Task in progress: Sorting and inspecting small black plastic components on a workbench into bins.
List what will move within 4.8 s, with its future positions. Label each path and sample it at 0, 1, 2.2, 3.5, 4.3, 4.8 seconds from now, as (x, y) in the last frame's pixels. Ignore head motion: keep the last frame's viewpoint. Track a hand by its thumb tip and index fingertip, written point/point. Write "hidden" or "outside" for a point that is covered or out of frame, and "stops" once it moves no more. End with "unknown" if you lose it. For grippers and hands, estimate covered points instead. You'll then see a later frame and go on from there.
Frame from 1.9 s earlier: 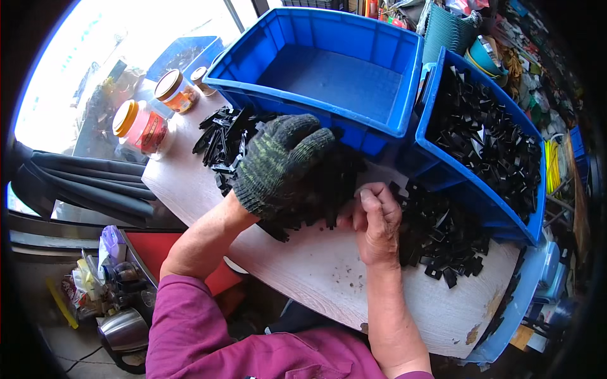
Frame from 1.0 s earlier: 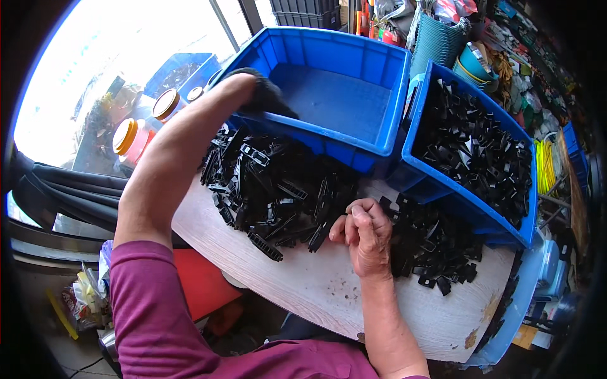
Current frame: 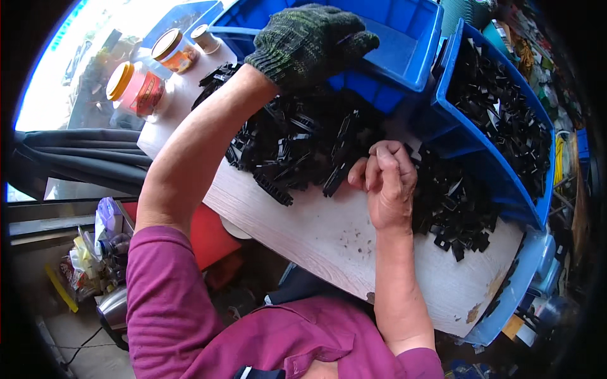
long black plastic part: (335, 180) (346, 165) hidden (374, 218) (390, 222) (421, 286)
small black plastic clip: hidden hidden (463, 238) hidden (437, 268) (437, 270)
left hand: (369, 46)/(358, 32) (332, 184)/(334, 170) (368, 214)/(381, 199) (432, 266)/(443, 256) (379, 219)/(378, 209) (413, 278)/(418, 265)
right hand: (382, 148)/(370, 154) (391, 147)/(380, 147) (468, 235)/(464, 238) (450, 262)/(437, 263) (455, 268)/(434, 282) (453, 270)/(437, 274)

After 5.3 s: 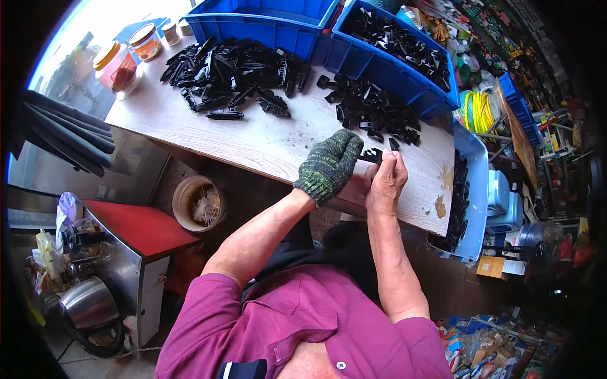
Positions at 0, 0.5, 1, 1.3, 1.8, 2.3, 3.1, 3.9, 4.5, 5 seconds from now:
left hand: (354, 144)/(354, 144) (364, 169)/(364, 146) (353, 147)/(354, 145) (356, 151)/(358, 148) (372, 167)/(367, 149) (369, 165)/(370, 161) (358, 163)/(356, 163) (350, 155)/(351, 154) (372, 161)/(370, 156) (361, 160)/(362, 150)

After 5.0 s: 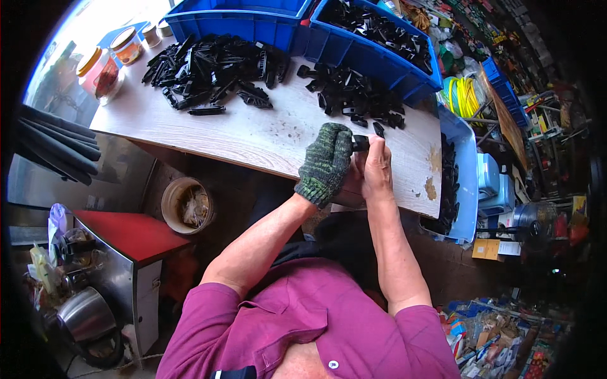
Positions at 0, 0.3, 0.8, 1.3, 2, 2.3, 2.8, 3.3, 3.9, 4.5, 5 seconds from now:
long black plastic part: (358, 145) (358, 147) (403, 145) hidden hidden hidden hidden hidden hidden hidden hidden
small black plastic clip: (363, 140) (363, 143) (410, 147) hidden hidden hidden hidden hidden hidden hidden hidden
long black plastic part: (255, 100) (255, 100) (255, 100) (272, 99) (296, 97) (300, 106) hidden hidden (294, 114) (301, 109) (353, 150)
small black plastic clip: (378, 129) (378, 129) (378, 129) (378, 129) (383, 135) (388, 138) (389, 142) (390, 140) (357, 142) (355, 145) (370, 142)
left hand: (347, 146)/(348, 136) (346, 148)/(348, 135) (351, 141)/(349, 129) (272, 112)/(266, 98) (287, 111)/(291, 98) (288, 115)/(287, 98) (293, 105)/(294, 85) (302, 107)/(296, 96) (353, 157)/(346, 130) (314, 127)/(305, 108) (343, 152)/(343, 142)
right hand: (372, 133)/(361, 148) (371, 136)/(363, 154) (423, 144)/(402, 148) (408, 135)/(407, 141) (383, 126)/(385, 134) (390, 130)/(387, 139) (393, 134)/(387, 142) (395, 135)/(389, 145) (365, 136)/(361, 147) (364, 133)/(357, 149) (381, 138)/(368, 145)

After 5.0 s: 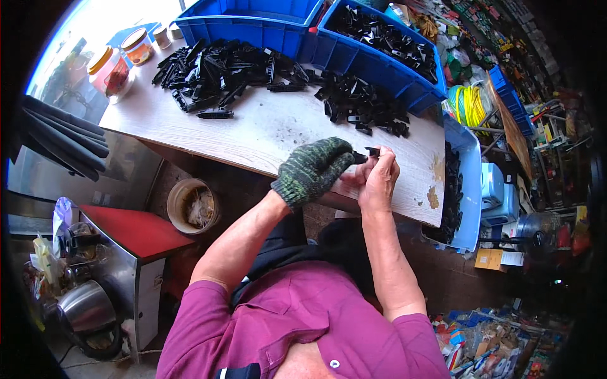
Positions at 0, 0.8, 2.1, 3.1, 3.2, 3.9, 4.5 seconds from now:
long black plastic part: (357, 157) (369, 160) (361, 158) hidden hidden hidden hidden
long black plastic part: (285, 86) (285, 86) (285, 86) (285, 86) (285, 86) (303, 97) (305, 104)
left hand: (347, 159)/(347, 149) (360, 151)/(359, 143) (352, 149)/(350, 145) (363, 159)/(364, 148) (364, 159)/(365, 147) (293, 102)/(295, 92) (318, 124)/(326, 111)
right hand: (385, 146)/(372, 153) (383, 150)/(375, 162) (373, 150)/(366, 161) (379, 152)/(375, 164) (381, 152)/(375, 164) (425, 141)/(423, 144) (411, 136)/(411, 139)

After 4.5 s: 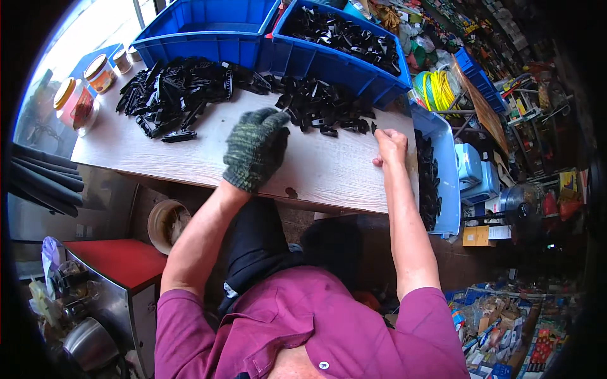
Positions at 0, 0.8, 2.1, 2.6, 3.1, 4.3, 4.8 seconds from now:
long black plastic part: (265, 113) (269, 122) (337, 156) (350, 154) hidden hidden hidden
small black plastic clip: (374, 128) hidden (343, 154) (360, 152) hidden hidden hidden
left hand: (280, 133)/(286, 118) (325, 139)/(324, 132) (330, 155)/(328, 138) (302, 125)/(302, 108) (303, 130)/(302, 121) (296, 134)/(291, 115) (179, 134)/(179, 126)
right hand: (377, 130)/(378, 132) (336, 143)/(329, 150) (354, 145)/(349, 156) (370, 145)/(362, 159) (406, 137)/(400, 143) (309, 130)/(308, 138) (322, 126)/(319, 140)

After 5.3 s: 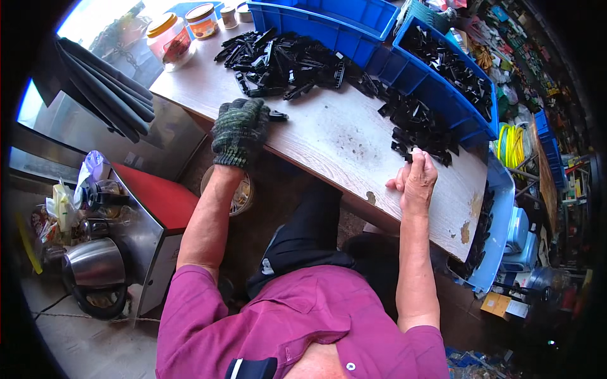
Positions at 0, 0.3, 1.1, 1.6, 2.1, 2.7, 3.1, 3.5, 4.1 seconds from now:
long black plastic part: (274, 117) (301, 133) (342, 132) (371, 148) (392, 158) (410, 161) (417, 165) (479, 196) hidden
small black plastic clip: (409, 157) (410, 158) (409, 157) (411, 158) (416, 161) (416, 160) (427, 168) (484, 201) hidden
left hand: (262, 111)/(258, 103) (290, 129)/(286, 118) (330, 146)/(332, 129) (358, 151)/(361, 139) (379, 164)/(381, 154) (408, 162)/(409, 148) (400, 156)/(400, 147) (403, 156)/(406, 150) (404, 154)/(401, 140)
right hand: (418, 148)/(410, 160) (418, 148)/(410, 159) (418, 149)/(409, 160) (420, 150)/(412, 161) (427, 154)/(416, 159) (425, 156)/(418, 169) (439, 161)/(428, 171) (494, 195)/(484, 201) (413, 158)/(411, 155)

